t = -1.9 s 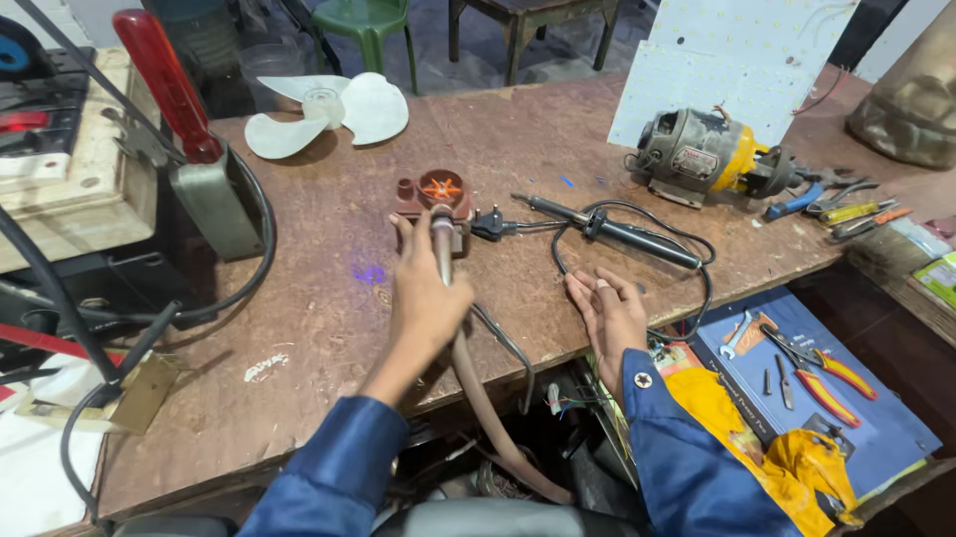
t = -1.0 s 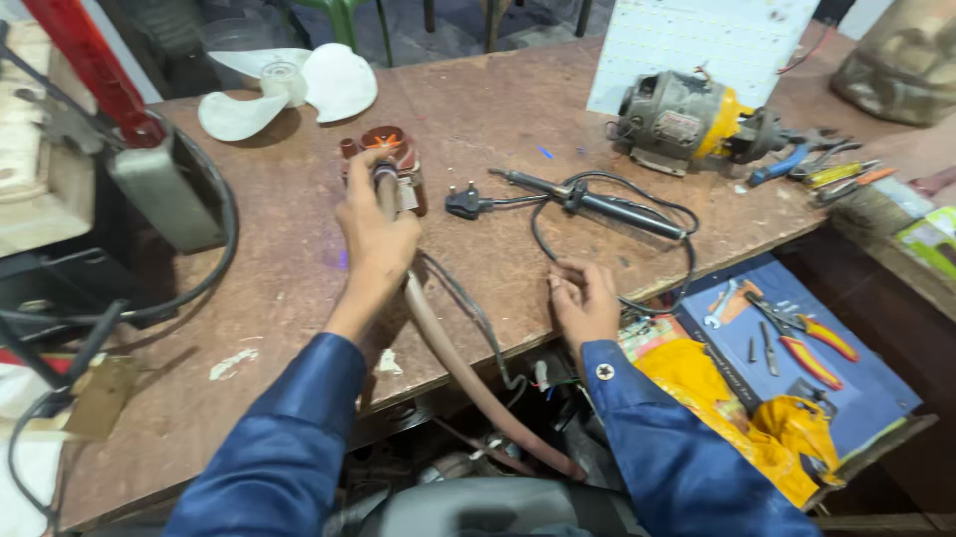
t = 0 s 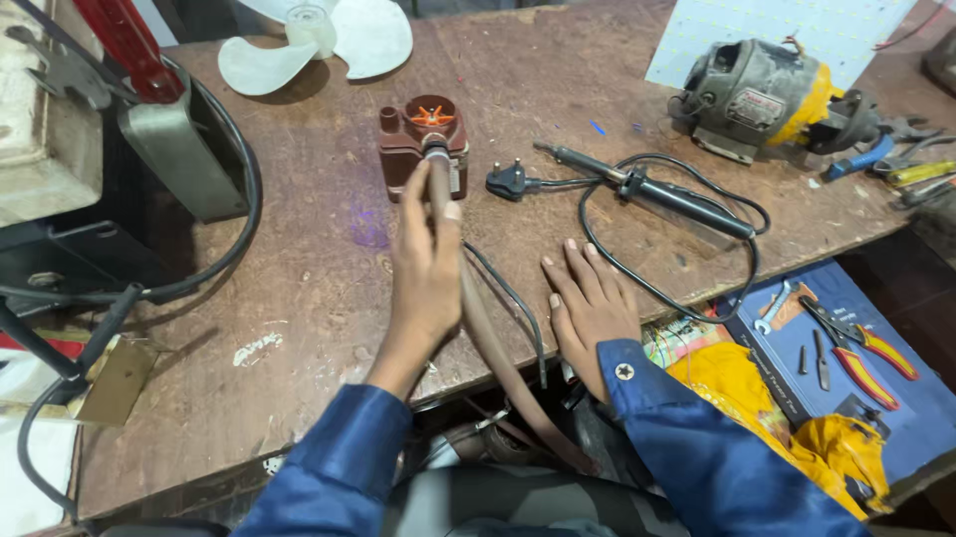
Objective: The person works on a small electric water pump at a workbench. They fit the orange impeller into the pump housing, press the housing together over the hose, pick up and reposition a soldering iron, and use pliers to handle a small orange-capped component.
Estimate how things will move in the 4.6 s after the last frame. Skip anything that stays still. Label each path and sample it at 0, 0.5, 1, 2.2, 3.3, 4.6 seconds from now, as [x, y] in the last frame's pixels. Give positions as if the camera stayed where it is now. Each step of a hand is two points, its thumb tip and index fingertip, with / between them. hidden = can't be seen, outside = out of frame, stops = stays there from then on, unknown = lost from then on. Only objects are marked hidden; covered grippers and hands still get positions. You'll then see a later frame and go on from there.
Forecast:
brown water pump housing with hose: [423, 145] [427, 146] [417, 150] [314, 123] [326, 154] [450, 185]
orange impeller with grey magnet rotor: [430, 118] [437, 122] [423, 121] [312, 89] [324, 124] [465, 158]
black soldering iron with cord: [648, 189] [648, 189] [645, 197] [634, 220] stops
left hand: [447, 204]/[422, 162] [462, 213]/[433, 173] [458, 242]/[414, 182] [342, 201]/[323, 127] [449, 253]/[435, 221] [509, 288]/[465, 219]
right hand: [557, 301]/[550, 261] [549, 256]/[612, 162] [622, 228]/[680, 154] [623, 235]/[646, 227] [619, 232]/[624, 213] [609, 269]/[594, 272]

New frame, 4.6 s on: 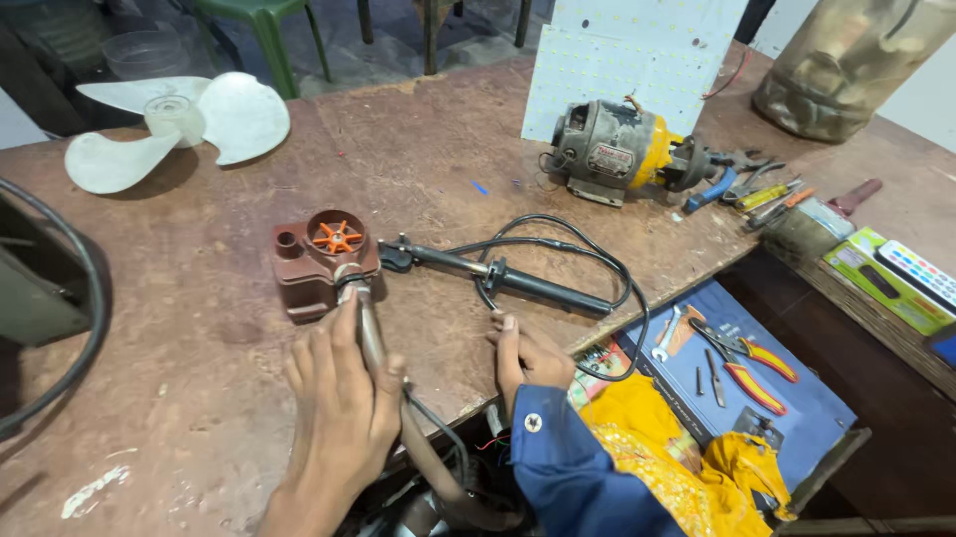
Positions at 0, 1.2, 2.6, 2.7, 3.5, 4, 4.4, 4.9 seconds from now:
brown water pump housing with hose: [326, 265] [362, 268] [383, 280] [383, 280] [380, 287] [380, 289] [380, 286] [371, 291]
orange impeller with grey magnet rotor: [338, 237] [366, 244] hidden hidden hidden hidden hidden hidden
left hand: [402, 361]/[346, 298] [355, 287]/[350, 259] [378, 257]/[382, 229] [378, 255]/[382, 228] [374, 262]/[376, 237] [371, 262]/[377, 234] [383, 252]/[392, 231] [396, 253]/[393, 192]
right hand: [510, 321]/[498, 325] [430, 378]/[429, 347] [397, 314]/[422, 233] [400, 314]/[424, 236] [399, 318]/[420, 241] [400, 322]/[419, 243] [403, 316]/[420, 242] [396, 322]/[418, 248]

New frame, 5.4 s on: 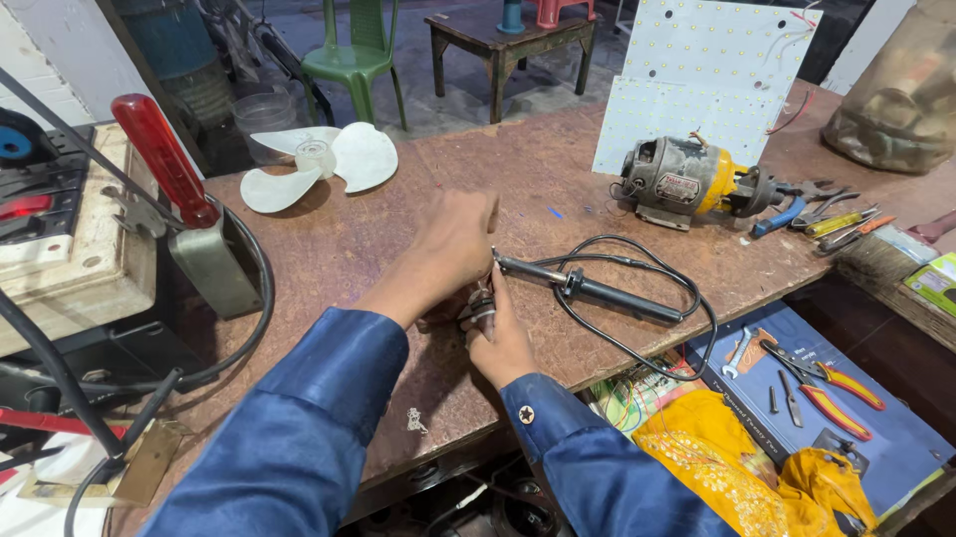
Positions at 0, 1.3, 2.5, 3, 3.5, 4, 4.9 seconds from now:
brown water pump housing with hose: [457, 298] [448, 287] [462, 286] [463, 287] [448, 283] stops
orange impeller with grey magnet rotor: hidden hidden hidden hidden [454, 240] [467, 237] [538, 286]
left hand: [480, 238]/[484, 224] [496, 238]/[462, 205] [501, 196]/[481, 179] [502, 194]/[480, 173] [455, 202]/[441, 207] [452, 223]/[435, 197] [541, 296]/[535, 277]
right hand: [475, 329]/[497, 261] [477, 328]/[497, 272] [478, 331]/[502, 265] [478, 330]/[502, 266] [463, 321]/[503, 250] [478, 299]/[526, 254] [551, 312]/[546, 295]

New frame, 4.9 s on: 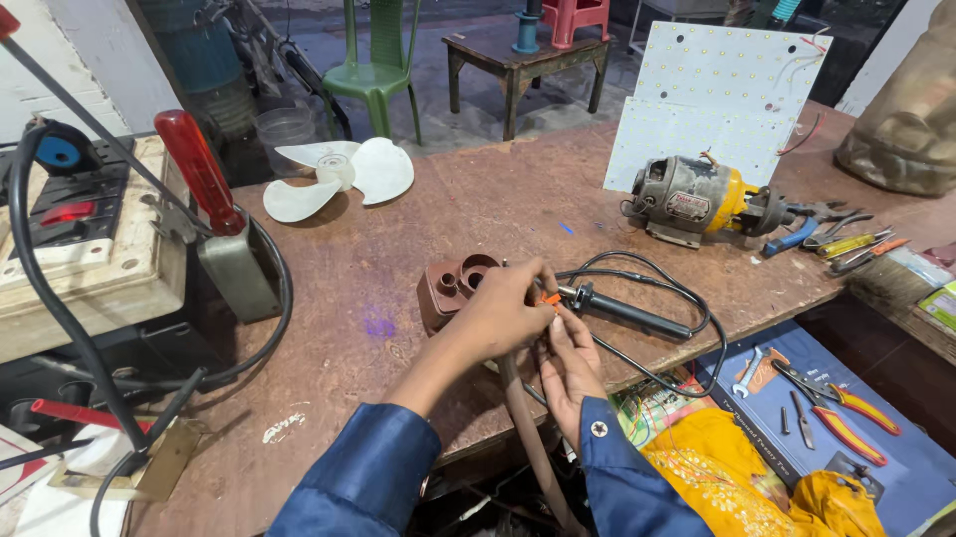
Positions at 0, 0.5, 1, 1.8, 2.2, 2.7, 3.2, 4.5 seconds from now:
orange impeller with grey magnet rotor: [548, 300] [545, 315] [545, 321] [550, 316] [549, 317] [553, 323] [556, 327] [562, 321]
left hand: [551, 310]/[545, 290] [549, 327]/[549, 301] [550, 333]/[546, 307] [543, 328]/[545, 302] [537, 334]/[546, 299] [535, 327]/[548, 307] [560, 372]/[555, 309] [553, 353]/[553, 315]
right hand: [561, 326]/[555, 309] [554, 329]/[543, 312] [550, 332]/[540, 325] [555, 325]/[535, 319] [566, 319]/[543, 328] [571, 320]/[550, 328] stops

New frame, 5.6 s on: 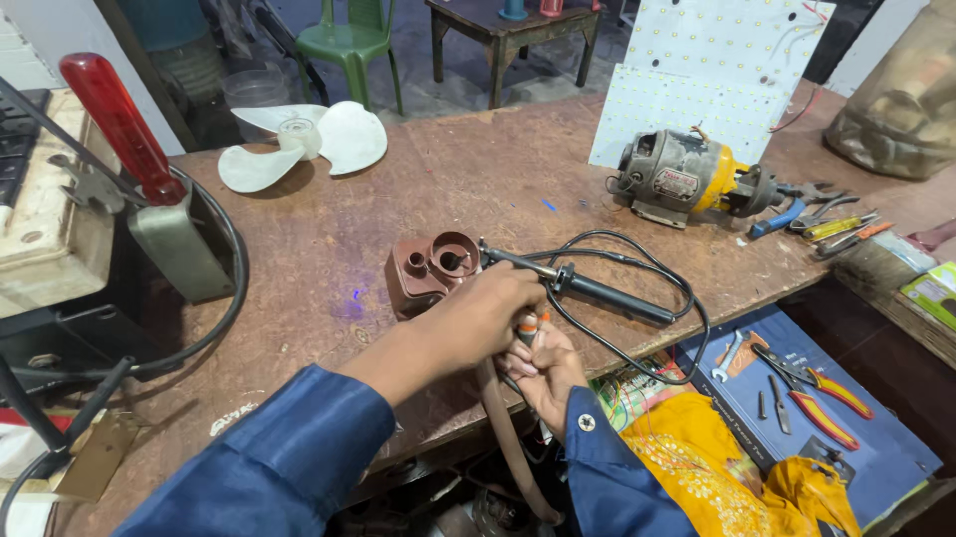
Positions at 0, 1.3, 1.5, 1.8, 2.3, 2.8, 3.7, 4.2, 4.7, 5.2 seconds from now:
orange impeller with grey magnet rotor: [532, 324] [530, 313] [545, 305] [616, 309] [728, 264] [814, 328] outside outside outside outside
left hand: [516, 323]/[534, 309] [501, 330]/[538, 290] [534, 359]/[550, 286] [605, 370]/[612, 310] [761, 304]/[734, 227] [840, 365]/[801, 287] outside outside [828, 278]/[854, 243] [821, 253]/[836, 231]
right hand: [532, 361]/[523, 319] [530, 330]/[522, 301] [543, 323]/[532, 297] [609, 333]/[595, 303] [770, 307]/[749, 270] [828, 354]/[834, 306] outside outside outside [943, 430]/outside

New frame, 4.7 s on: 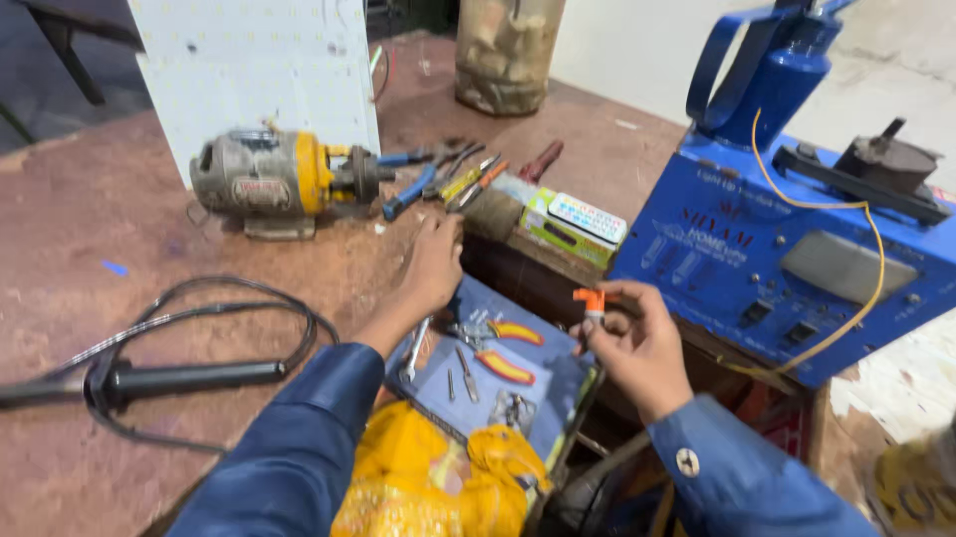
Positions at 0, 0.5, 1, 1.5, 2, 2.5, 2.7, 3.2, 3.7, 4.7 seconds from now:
orange impeller with grey magnet rotor: [593, 310] [578, 315] [572, 310] [569, 308] [570, 313] [550, 331] [535, 352] [542, 365] [534, 372] [525, 357]
slim orange-handled tool with dark head: [478, 185] [478, 185] [478, 185] [466, 168] [480, 228] [481, 371] [467, 404] [472, 408] [506, 401] [507, 388]
left hand: [467, 234]/[472, 195] [461, 210]/[465, 185] [456, 216]/[465, 193] [446, 151]/[432, 128] [415, 152]/[418, 173] [482, 373]/[492, 349] [481, 411]/[474, 370] [479, 433]/[478, 403] [495, 410]/[470, 405] [498, 405]/[488, 361]
right hand: [587, 328]/[601, 290] [572, 341]/[589, 292] [569, 335]/[575, 289] [560, 340]/[573, 284] [551, 349]/[576, 283] [536, 361]/[544, 295] [525, 389]/[525, 317] [524, 398]/[525, 332] [529, 410]/[514, 342] [518, 400]/[515, 331]

